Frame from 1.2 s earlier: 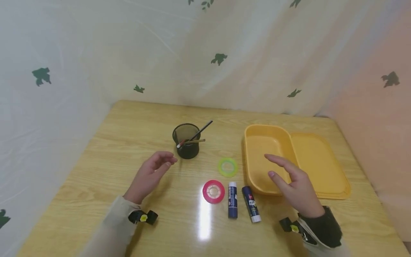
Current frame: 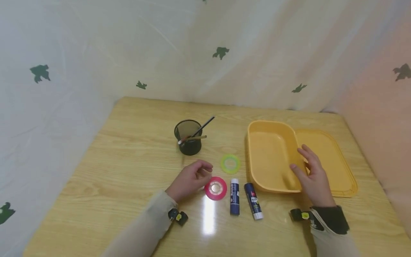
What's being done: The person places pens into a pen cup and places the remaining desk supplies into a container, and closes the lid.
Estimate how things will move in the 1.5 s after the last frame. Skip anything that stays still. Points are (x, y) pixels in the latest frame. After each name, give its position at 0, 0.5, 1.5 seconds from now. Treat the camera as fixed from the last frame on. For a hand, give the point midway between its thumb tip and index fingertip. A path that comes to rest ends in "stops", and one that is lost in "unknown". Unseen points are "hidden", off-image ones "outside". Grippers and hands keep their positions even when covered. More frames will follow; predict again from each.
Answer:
left hand: (213, 173) (218, 179) (212, 176)

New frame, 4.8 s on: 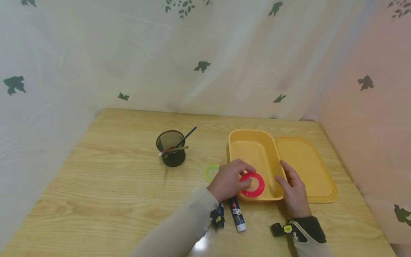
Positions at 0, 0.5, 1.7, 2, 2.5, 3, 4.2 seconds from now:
left hand: (254, 177) (254, 178) (250, 174) (243, 169) (230, 164) (220, 163) (216, 167)

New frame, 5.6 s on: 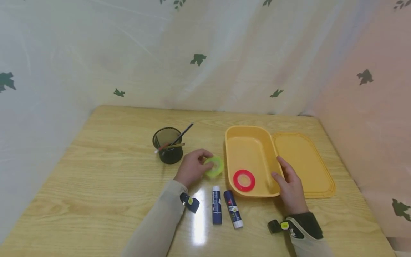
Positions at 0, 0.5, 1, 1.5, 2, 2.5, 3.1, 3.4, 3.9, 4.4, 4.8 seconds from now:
green tape roll: (214, 167) (216, 164) (219, 166) (230, 172) (236, 172) (239, 172) (245, 175) (245, 178) (240, 173) stops
left hand: (215, 161) (216, 158) (220, 160) (232, 165) (237, 165) (242, 166) (246, 167) (245, 167) (245, 167) (240, 165) (229, 167)

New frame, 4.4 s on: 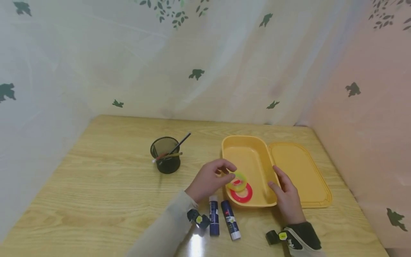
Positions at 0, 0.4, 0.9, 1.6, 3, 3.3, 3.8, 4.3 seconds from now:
blue glue stick with white lettering: (214, 216) (214, 216) (214, 216) (214, 216) (215, 215) (213, 214) (214, 208) (218, 202)
left hand: (236, 173) (226, 175) (219, 181) (219, 190) (217, 192) (216, 191) (214, 186) (216, 180)

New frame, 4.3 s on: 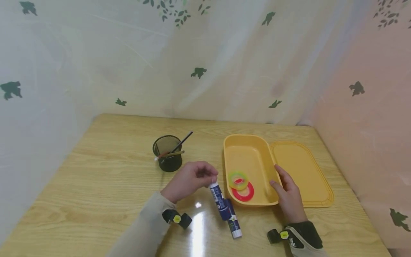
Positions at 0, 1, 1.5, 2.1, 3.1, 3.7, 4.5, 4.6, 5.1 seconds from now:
blue glue stick with white lettering: (220, 201) (237, 192) (243, 183) (241, 181) (232, 166) stops
left hand: (218, 179) (236, 169) (238, 162) (238, 164) (227, 171) (226, 186) (227, 198) stops

